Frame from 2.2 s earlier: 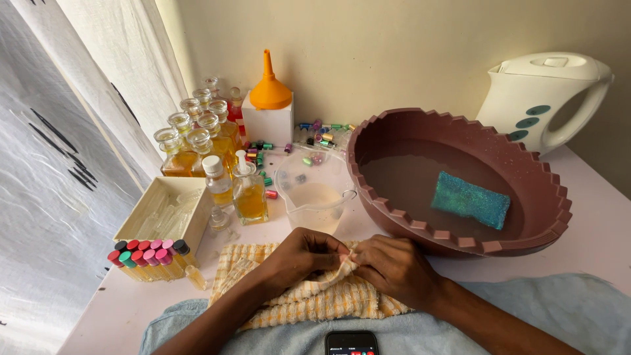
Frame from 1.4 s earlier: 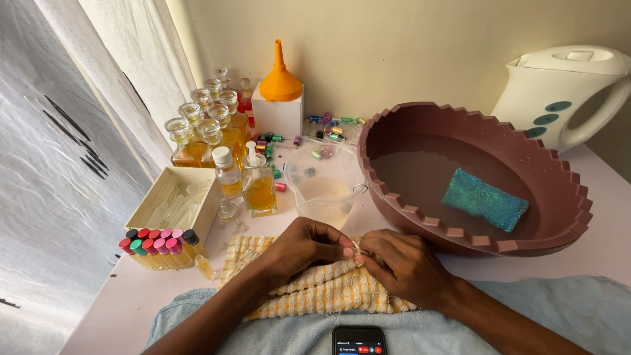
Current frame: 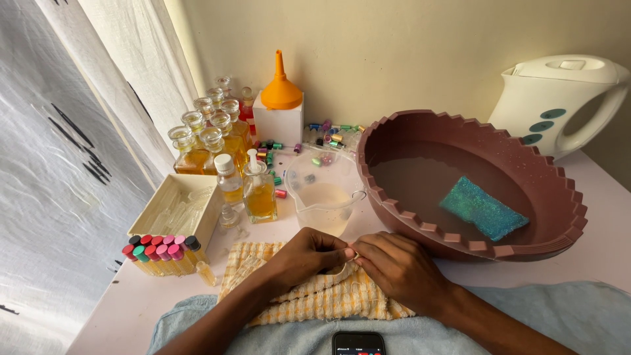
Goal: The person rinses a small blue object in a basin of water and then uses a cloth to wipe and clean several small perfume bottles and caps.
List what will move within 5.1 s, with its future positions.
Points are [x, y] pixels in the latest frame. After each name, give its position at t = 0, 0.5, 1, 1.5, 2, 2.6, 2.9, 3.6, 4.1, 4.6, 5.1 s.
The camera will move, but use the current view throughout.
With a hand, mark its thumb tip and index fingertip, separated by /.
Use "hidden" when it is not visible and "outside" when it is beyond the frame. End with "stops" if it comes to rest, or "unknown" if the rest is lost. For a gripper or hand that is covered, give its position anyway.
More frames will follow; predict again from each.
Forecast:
left hand: [354, 253]/[354, 266] [352, 261]/[359, 257] [351, 259]/[361, 249] [356, 270]/[353, 269] [357, 254]/[357, 262] [358, 268]/[356, 274] [359, 264]/[360, 268] [349, 257]/[358, 254] [355, 263]/[359, 231] [357, 267]/[354, 263] [349, 267]/[356, 270]
right hand: [356, 257]/[353, 247] [356, 259]/[365, 258] [359, 255]/[365, 256] [365, 251]/[361, 246] [355, 263]/[353, 250] [361, 262]/[364, 265] [357, 260]/[363, 251] [363, 260]/[363, 260] [365, 259]/[358, 255] [362, 258]/[365, 262] [358, 260]/[360, 259]

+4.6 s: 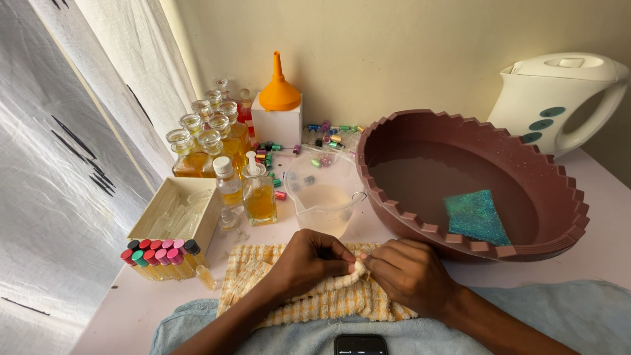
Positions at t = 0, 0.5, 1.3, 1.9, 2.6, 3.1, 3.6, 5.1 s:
left hand: [357, 269]/[354, 265] [349, 269]/[356, 271] [359, 261]/[366, 264] [350, 269]/[327, 275] [361, 263]/[347, 279] [359, 261]/[361, 274] [359, 263]/[359, 270] [355, 260]/[357, 260]
right hand: [362, 260]/[365, 264] [358, 261]/[360, 261] [366, 258]/[376, 263] [360, 256]/[368, 265] [360, 259]/[370, 268] [365, 261]/[365, 264] [371, 258]/[368, 267] [367, 260]/[357, 250]

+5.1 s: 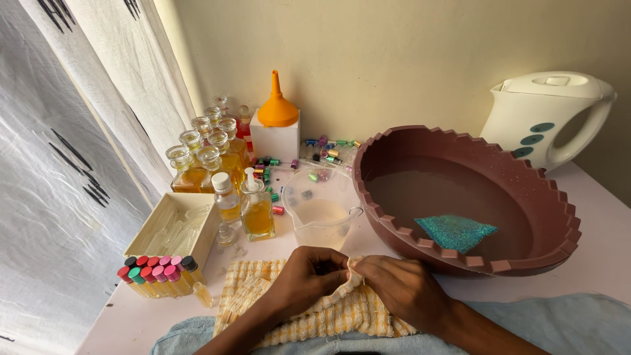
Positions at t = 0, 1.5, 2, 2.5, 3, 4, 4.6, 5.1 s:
small clear plastic bottle cap: hidden hidden hidden hidden [346, 270] [339, 258] [342, 265] [341, 260]
left hand: [352, 274]/[354, 274] [340, 284]/[345, 281] [326, 275]/[332, 268] [331, 277]/[336, 271] [352, 274]/[345, 266] [346, 261]/[337, 258] [348, 269]/[341, 262] [345, 262]/[341, 256]
right hand: [363, 274]/[354, 265] [356, 278]/[368, 279] [348, 295]/[379, 290] [356, 280]/[384, 295] [353, 277]/[347, 253] [346, 271]/[340, 264] [348, 277]/[342, 276] [349, 274]/[357, 271]

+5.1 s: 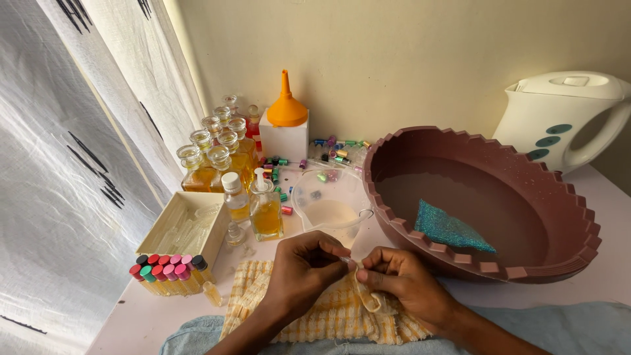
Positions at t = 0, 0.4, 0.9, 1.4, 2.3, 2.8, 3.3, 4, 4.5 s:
yellow and white checked cloth: [337, 312] [340, 315] [339, 311] [334, 315] [332, 309] [334, 308] [338, 303] [338, 302] [346, 297]
left hand: [352, 264]/[349, 258] [357, 284]/[349, 279] [350, 265]/[353, 256] [341, 282]/[342, 283] [340, 272]/[336, 286] [340, 272]/[336, 283] [357, 275]/[345, 269] [351, 273]/[350, 262] [349, 271]/[348, 271]
right hand: [356, 276]/[364, 273] [361, 264]/[359, 262] [352, 268]/[349, 264] [337, 294]/[343, 273] [336, 289]/[342, 270] [347, 282]/[344, 276] [356, 273]/[354, 271] [356, 269]/[357, 266] [357, 272]/[362, 270]

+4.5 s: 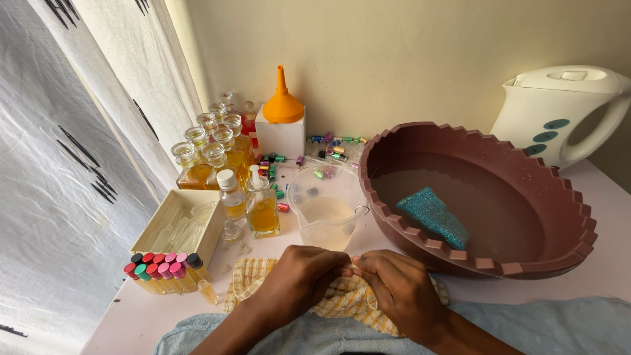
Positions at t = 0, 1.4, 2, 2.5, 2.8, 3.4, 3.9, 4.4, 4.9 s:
small clear plastic bottle cap: hidden hidden [343, 250] hidden hidden hidden [349, 261] stops
left hand: [346, 269]/[345, 269] [351, 271]/[343, 271] [353, 255]/[341, 249] [339, 263]/[339, 263] [347, 252]/[334, 267] [348, 272]/[346, 265] [357, 277]/[354, 253] [351, 271]/[337, 274] [352, 266]/[340, 273]
right hand: [354, 271]/[360, 268] [350, 271]/[352, 269] [351, 251]/[349, 248] [345, 262]/[349, 260] [345, 262]/[351, 263] [349, 271]/[352, 257] [357, 266]/[356, 257] [357, 268]/[358, 266] [359, 267]/[358, 264]

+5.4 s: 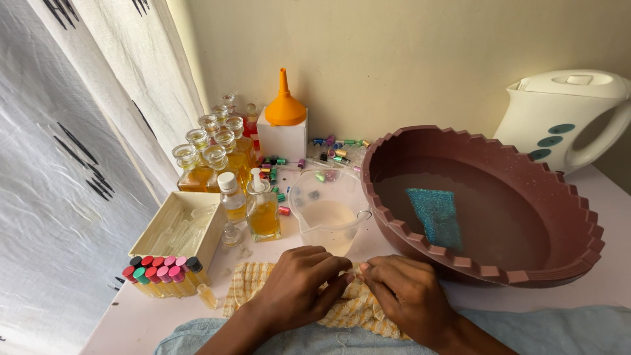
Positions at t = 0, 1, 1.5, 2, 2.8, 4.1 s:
yellow and white checked cloth: [349, 308] [354, 316] [334, 312] stops
left hand: [351, 276]/[348, 270] [352, 298]/[352, 305] [332, 275]/[329, 277] [346, 262]/[344, 279] [351, 275]/[354, 273] [351, 267]/[364, 274]
right hand: [361, 272]/[366, 278] [371, 267]/[367, 263] [376, 277]/[365, 281] [355, 283]/[353, 261] [368, 267]/[353, 259] [362, 269]/[366, 284]

